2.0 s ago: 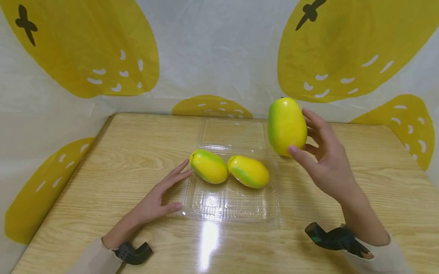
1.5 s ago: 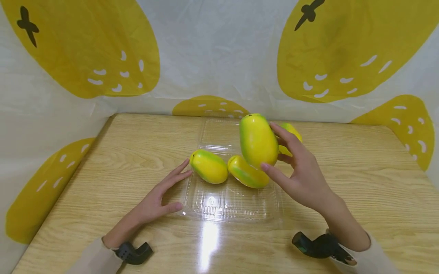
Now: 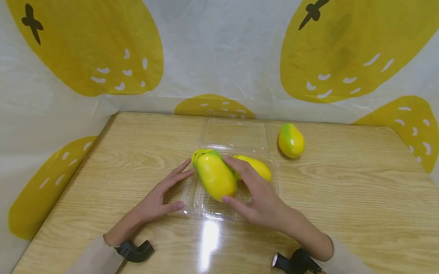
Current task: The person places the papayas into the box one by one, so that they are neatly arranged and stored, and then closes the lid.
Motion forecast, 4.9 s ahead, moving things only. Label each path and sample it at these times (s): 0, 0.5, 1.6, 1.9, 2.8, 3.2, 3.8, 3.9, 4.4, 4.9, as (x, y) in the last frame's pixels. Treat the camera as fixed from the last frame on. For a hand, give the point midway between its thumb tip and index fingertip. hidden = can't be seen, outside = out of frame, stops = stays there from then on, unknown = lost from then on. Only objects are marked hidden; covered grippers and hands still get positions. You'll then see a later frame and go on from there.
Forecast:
yellow-green papaya: (216, 176) (214, 180) (211, 186) (210, 188) (207, 191) stops

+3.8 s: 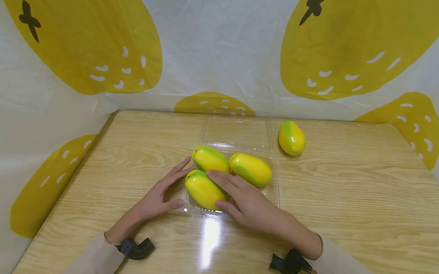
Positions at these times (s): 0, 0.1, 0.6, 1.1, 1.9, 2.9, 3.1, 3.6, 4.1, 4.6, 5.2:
right hand: (216, 190) (215, 191) (215, 192) (217, 190) (251, 155) (301, 120) (306, 118) (310, 121) (312, 124) (309, 127) (303, 130)

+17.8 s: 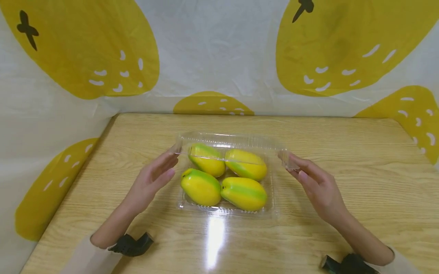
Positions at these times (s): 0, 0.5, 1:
right hand: (299, 166) (297, 180) unknown

